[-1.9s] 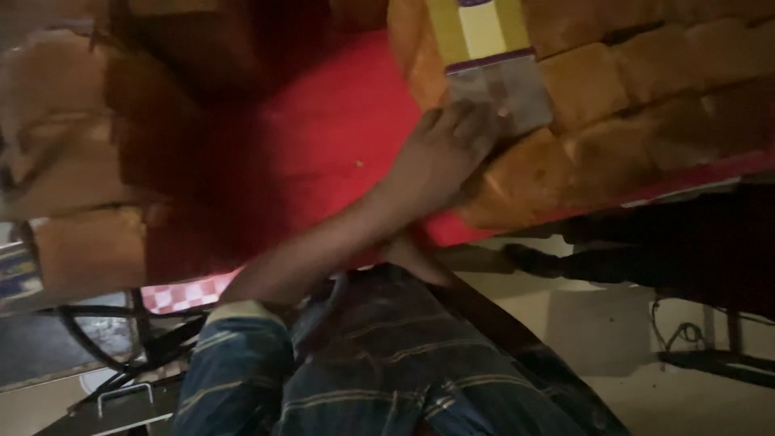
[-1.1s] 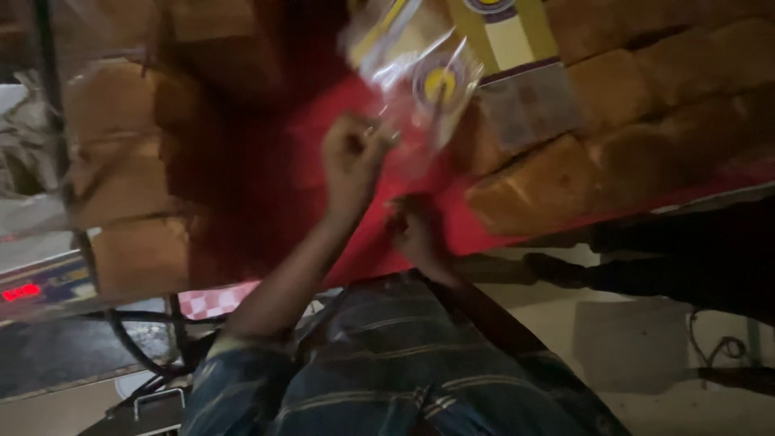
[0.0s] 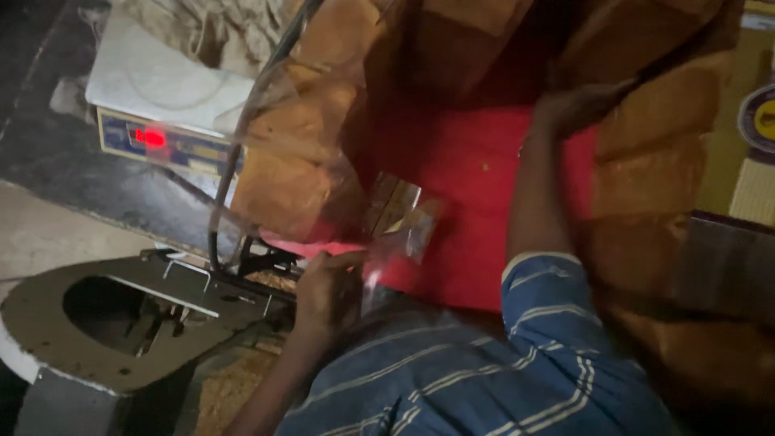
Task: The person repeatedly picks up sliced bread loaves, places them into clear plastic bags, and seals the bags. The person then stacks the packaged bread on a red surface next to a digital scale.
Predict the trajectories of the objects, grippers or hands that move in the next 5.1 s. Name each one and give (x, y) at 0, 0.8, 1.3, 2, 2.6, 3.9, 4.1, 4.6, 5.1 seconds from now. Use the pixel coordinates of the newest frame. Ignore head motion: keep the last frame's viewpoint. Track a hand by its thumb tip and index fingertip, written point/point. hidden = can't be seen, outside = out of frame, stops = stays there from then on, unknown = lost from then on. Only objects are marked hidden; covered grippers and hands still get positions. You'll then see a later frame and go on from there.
clear printed plastic bread bag: (397, 230) (404, 209) (471, 229) outside (514, 390) (531, 195) (510, 227) (462, 326) (489, 255)
golden brown bread loaf: (624, 42) (539, 193) (539, 193) (539, 193) (539, 193) (532, 193) (513, 218) (468, 306) (485, 270)
left hand: (359, 275)/(358, 273) (387, 236)/(397, 223) (407, 251)/(449, 220) outside/(470, 398) (456, 306)/(455, 315) (466, 185)/(478, 166) (445, 221)/(466, 195) (402, 302)/(418, 272) (434, 304)/(439, 287)
right hand: (574, 50)/(647, 75) (464, 244)/(552, 241) (507, 262)/(533, 241) outside/(497, 425) (580, 321)/(558, 322) (517, 213)/(533, 202) (497, 248)/(510, 244) (461, 317)/(473, 319) (473, 308)/(481, 319)

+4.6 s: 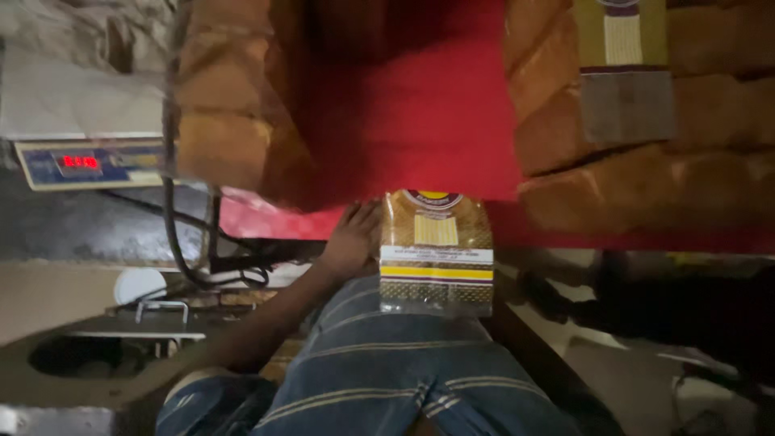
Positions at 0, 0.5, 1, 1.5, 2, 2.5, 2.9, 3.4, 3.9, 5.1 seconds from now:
clear printed plastic bread bag: (436, 248) (435, 163) (457, 148) (413, 154) (381, 59) (324, 15) stops
golden brown bread loaf: (436, 230) (433, 174) (457, 155) (415, 155) (382, 60) (324, 15) stops
clear printed plastic bread bag: (622, 46) (622, 46) (622, 46) (622, 46) (622, 46) (622, 46) (614, 50) (619, 39) (412, 167) (360, 175)
left hand: (378, 251)/(384, 219) (404, 236)/(404, 218) (384, 26)/(388, 40) (409, 218)/(358, 161) (350, 169)/(335, 152) (424, 191)/(423, 156) (642, 148)/(656, 111) (661, 125)/(653, 115) (379, 150)/(347, 155) (320, 200)/(313, 190)
right hand: (438, 256)/(449, 254) (441, 233)/(452, 242) (557, 63)/(527, 92) (477, 160)/(483, 121) (358, 127)/(390, 107) (407, 174)/(433, 141) (468, 216)/(475, 198) (458, 198)/(472, 175) (439, 76)/(475, 49) outside

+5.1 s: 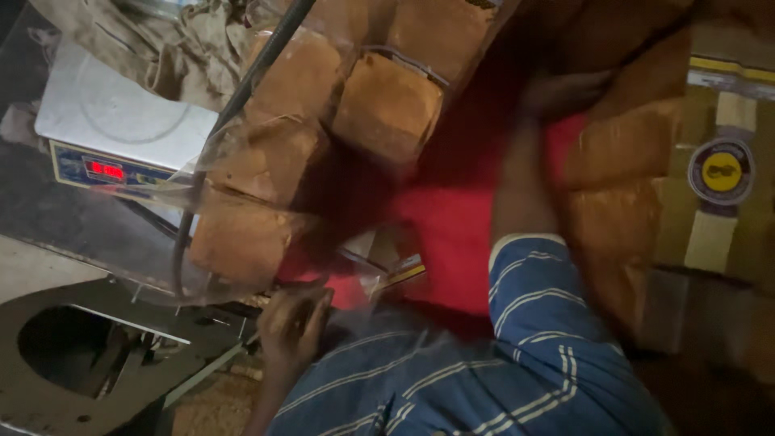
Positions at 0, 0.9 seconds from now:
clear printed plastic bread bag: (375, 269) (391, 308)
golden brown bread loaf: (599, 36) (491, 191)
left hand: (324, 298)/(320, 287) (363, 313)/(379, 297)
right hand: (559, 34)/(640, 60) (422, 307)/(466, 280)

